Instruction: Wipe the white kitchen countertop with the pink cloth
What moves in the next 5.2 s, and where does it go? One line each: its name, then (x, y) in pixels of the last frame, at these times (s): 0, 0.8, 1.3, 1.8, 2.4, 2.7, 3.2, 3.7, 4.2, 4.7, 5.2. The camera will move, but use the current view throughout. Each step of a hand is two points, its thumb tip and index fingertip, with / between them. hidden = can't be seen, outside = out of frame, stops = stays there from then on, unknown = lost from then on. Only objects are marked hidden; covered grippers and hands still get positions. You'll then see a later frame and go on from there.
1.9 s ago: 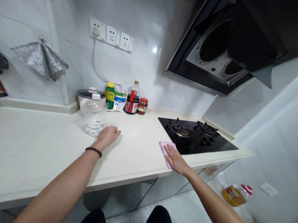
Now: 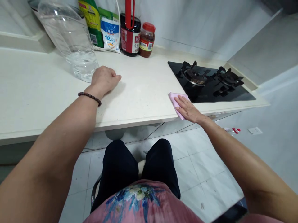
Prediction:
pink cloth: (179, 104) (174, 89) (173, 100) (206, 109) (214, 106) (197, 105) (174, 99) (171, 86) (169, 105) (153, 82) (151, 79)
left hand: (119, 76)/(112, 81) (119, 77)/(114, 84) (117, 76)/(112, 84) (116, 76)/(111, 84) (119, 75)/(114, 83) (118, 75)/(114, 83) (120, 75)/(116, 83) (118, 75)/(115, 83) (121, 76)/(118, 84) (123, 78)/(122, 84) (118, 77)/(119, 81)
right hand: (177, 108)/(174, 98) (170, 89)/(170, 84) (172, 103)/(168, 98) (211, 111)/(204, 106) (218, 106)/(211, 108) (208, 101)/(197, 109) (170, 104)/(166, 95) (165, 85)/(163, 80) (166, 110)/(160, 101) (150, 85)/(148, 79) (147, 81)/(146, 76)

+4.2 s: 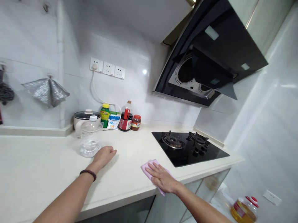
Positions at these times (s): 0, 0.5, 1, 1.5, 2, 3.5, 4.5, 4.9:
pink cloth: (153, 173) (140, 151) (138, 149) (136, 175) (127, 149) (121, 146) (153, 164) (152, 163)
left hand: (115, 151)/(111, 157) (117, 152)/(115, 156) (113, 151)/(112, 154) (115, 151)/(114, 154) (115, 150)/(114, 152) (114, 149)/(113, 152) stops
right hand: (151, 179)/(145, 170) (138, 153)/(136, 148) (135, 151)/(134, 146) (136, 183)/(130, 172) (123, 151)/(121, 146) (117, 149)/(115, 145) (150, 169)/(147, 160) (148, 167)/(146, 158)

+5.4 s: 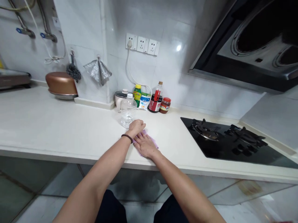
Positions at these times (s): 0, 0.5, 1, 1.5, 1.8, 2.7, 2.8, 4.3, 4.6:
pink cloth: (145, 141) (143, 145) (109, 137) (91, 135) (94, 133) (92, 132) (93, 132) (145, 130) (140, 126)
clear plastic water bottle: (128, 112) (128, 112) (128, 112) (128, 112) (129, 111) (140, 125) (145, 123) (180, 124) (180, 124)
left hand: (144, 124)/(143, 127) (149, 130)/(149, 128) (118, 137)/(112, 128) (102, 133)/(92, 126) (102, 132)/(93, 125) (102, 131)/(94, 125) (102, 131)/(93, 125) (150, 131)/(147, 125) unknown
right hand: (134, 143)/(132, 137) (149, 133)/(147, 126) (155, 132)/(154, 128) (131, 121)/(145, 114) (123, 111)/(137, 105) (138, 128)/(140, 113) (142, 125)/(147, 111) (167, 121)/(169, 115) (155, 119)/(155, 117)

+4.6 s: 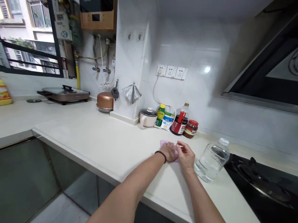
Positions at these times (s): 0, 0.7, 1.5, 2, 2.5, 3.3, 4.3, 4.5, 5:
pink cloth: (160, 148) (150, 137) (132, 131) (152, 137) (150, 134) (148, 151) (156, 141) (156, 147) (141, 162)
right hand: (178, 145)/(178, 141) (178, 147)/(176, 146) (172, 148)/(170, 149) (173, 150)/(171, 150) stops

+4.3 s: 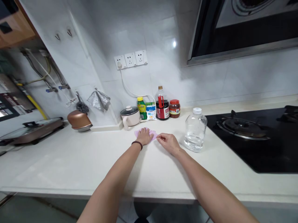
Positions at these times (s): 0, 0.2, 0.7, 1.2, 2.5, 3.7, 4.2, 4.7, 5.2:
pink cloth: (146, 135) (146, 142) (133, 165) (124, 141) (105, 164) (91, 146) (92, 157) (140, 163) (104, 170)
left hand: (153, 134)/(149, 130) (152, 143)/(148, 135) (140, 167)/(139, 153) (130, 139)/(127, 135) (112, 163)/(110, 153) (99, 142)/(94, 141) (100, 154)/(96, 150) (147, 167)/(141, 153) (111, 170)/(110, 158)

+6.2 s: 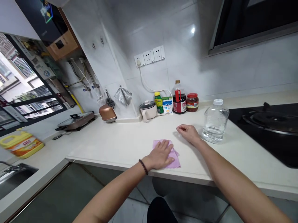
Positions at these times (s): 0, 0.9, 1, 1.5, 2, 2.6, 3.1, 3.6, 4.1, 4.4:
pink cloth: (167, 154) (138, 139) (133, 142) (131, 147) (131, 146) (131, 146) (131, 146) (153, 145) (191, 148) (174, 137)
clear plastic water bottle: (216, 122) (216, 122) (216, 122) (216, 122) (216, 122) (188, 133) (183, 138) (228, 129) (222, 135) (222, 135)
left hand: (174, 160)/(172, 146) (144, 137)/(140, 133) (139, 140)/(136, 136) (138, 145)/(134, 141) (138, 145)/(134, 141) (137, 145)/(134, 141) (138, 145)/(133, 139) (161, 145)/(153, 138) (204, 152)/(195, 139) (182, 138)/(176, 131)
right hand: (178, 130)/(176, 130) (178, 130)/(177, 131) (178, 130)/(177, 131) (176, 131)/(177, 124) (219, 127)/(245, 112) (187, 138)/(187, 118) (183, 141)/(180, 123) (235, 130)/(256, 117) (184, 133)/(184, 121) (183, 127)/(184, 119)

